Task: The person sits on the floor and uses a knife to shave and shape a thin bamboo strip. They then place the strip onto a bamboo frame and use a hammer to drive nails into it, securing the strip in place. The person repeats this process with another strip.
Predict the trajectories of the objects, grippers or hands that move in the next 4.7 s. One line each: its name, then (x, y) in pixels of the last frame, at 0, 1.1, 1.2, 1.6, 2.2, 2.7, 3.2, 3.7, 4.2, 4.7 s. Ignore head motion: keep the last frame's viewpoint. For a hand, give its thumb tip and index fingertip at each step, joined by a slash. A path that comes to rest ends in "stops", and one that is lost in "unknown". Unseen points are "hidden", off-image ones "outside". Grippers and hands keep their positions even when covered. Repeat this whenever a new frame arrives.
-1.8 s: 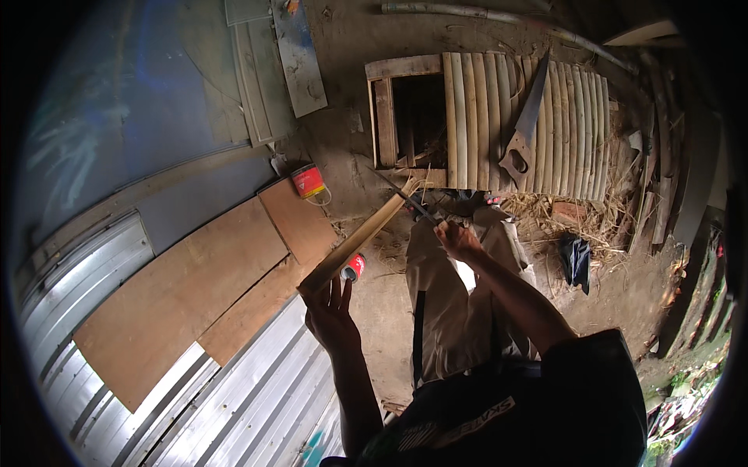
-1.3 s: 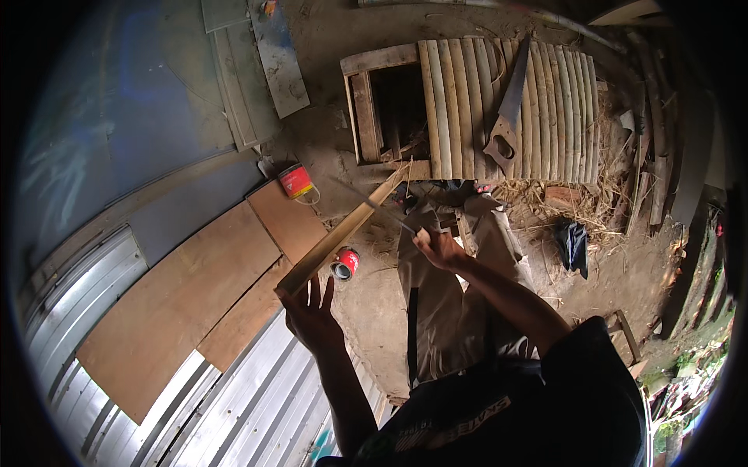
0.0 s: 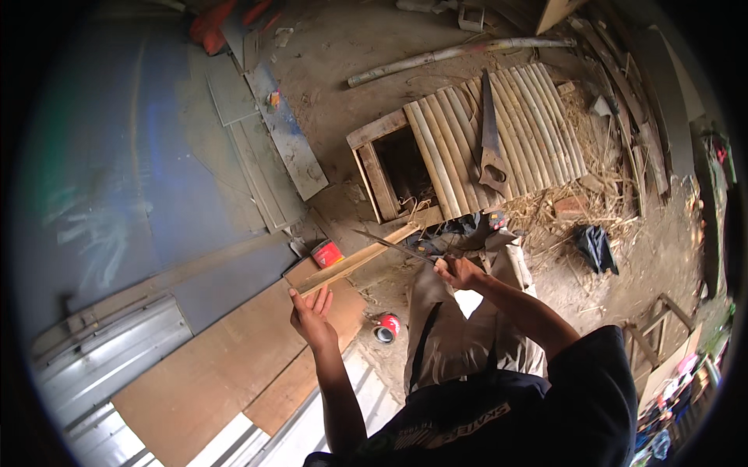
long-bladed knife: (400, 248) (426, 245) (425, 246) (405, 249) (427, 236) (393, 218) (334, 201) (319, 197) (343, 183) (385, 167)
thin bamboo strip: (356, 259) (350, 260) (352, 260) (354, 258) (350, 261) (354, 251) (344, 246) (370, 243) (354, 249) (362, 243)
left hand: (290, 292)/(305, 286) (274, 295)/(288, 287) (276, 293)/(291, 284) (276, 286)/(293, 280) (272, 295)/(290, 282) (300, 258)/(308, 251) (310, 235)/(316, 231) (351, 247)/(356, 239) (310, 257)/(317, 251) (283, 268)/(309, 240)
right hand: (443, 268)/(449, 262) (433, 273)/(444, 275) (436, 269)/(443, 278) (417, 276)/(428, 271) (433, 264)/(444, 268) (414, 270)/(426, 267) (365, 256)/(386, 241) (368, 250)/(374, 225) (392, 239)/(401, 222) (434, 224)/(444, 204)

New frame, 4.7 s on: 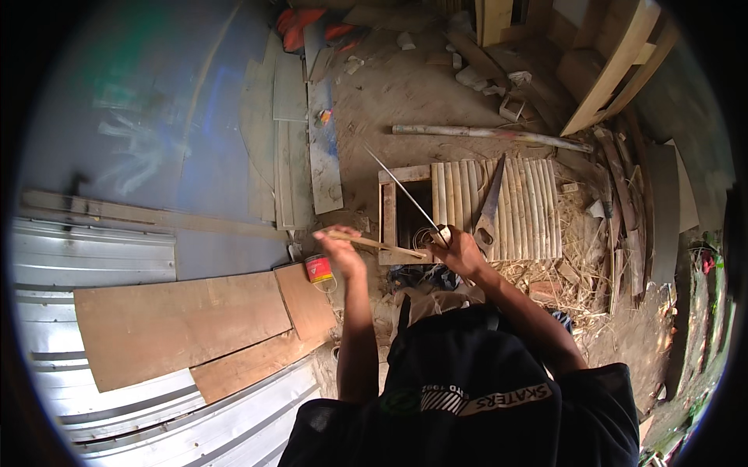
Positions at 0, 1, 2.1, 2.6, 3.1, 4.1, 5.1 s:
long-bladed knife: (410, 196) (469, 204) (438, 225) (424, 237) (406, 255) (341, 303) (370, 284)
thin bamboo strip: (374, 244) (346, 259) (387, 264) (376, 263) (371, 269) (375, 282) (370, 287)
left hand: (310, 238)/(335, 228) (272, 261)/(291, 253) (371, 259)/(367, 243) (357, 268)/(353, 259) (347, 284)/(340, 279) (354, 322)/(351, 314) (347, 329)/(344, 323)
right hand: (431, 246)/(441, 237) (471, 241)/(478, 239) (462, 266)/(472, 257) (451, 273)/(461, 264) (429, 286)/(437, 273) (390, 322)/(395, 312) (404, 303)/(412, 292)

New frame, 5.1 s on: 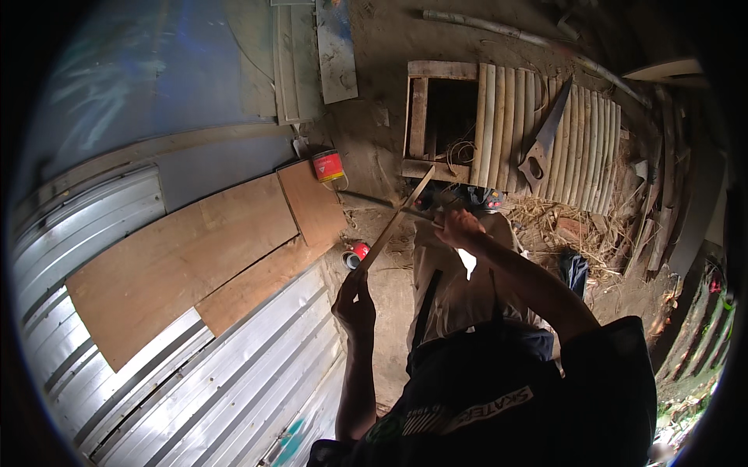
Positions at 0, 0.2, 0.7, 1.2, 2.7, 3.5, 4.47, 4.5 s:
long-bladed knife: (392, 205) (402, 197) (455, 189) (442, 194) (364, 210) (444, 190) (321, 234) (321, 233)
thin bamboo strip: (394, 222) (396, 220) (392, 215) (382, 211) (397, 201) (384, 195) (380, 206) (379, 205)
left hand: (364, 276)/(360, 269) (363, 275)/(358, 268) (354, 266)/(348, 257) (350, 251)/(338, 239) (357, 241)/(353, 236) (326, 238)/(320, 236) (334, 252)/(328, 249) (333, 251)/(327, 248)
right hand: (431, 234)/(441, 220) (441, 225)/(451, 213) (469, 219)/(476, 207) (456, 224)/(464, 217) (420, 247)/(425, 231) (452, 219)/(458, 212) (384, 258)/(392, 247) (384, 260)/(391, 249)

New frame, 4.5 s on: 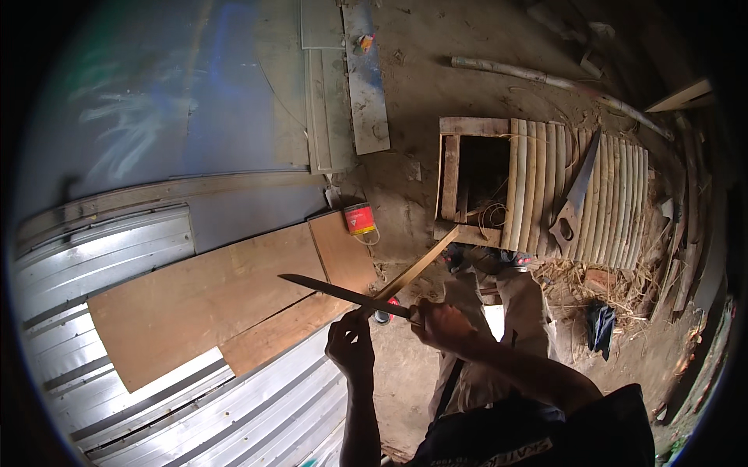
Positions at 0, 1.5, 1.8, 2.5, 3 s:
long-bladed knife: (351, 295) (462, 238) (459, 238) (352, 308) (405, 258)
right hand: (412, 325)/(420, 313) (479, 269)/(489, 262) (473, 264)/(484, 257) (420, 324)/(431, 314) (446, 286)/(454, 276)

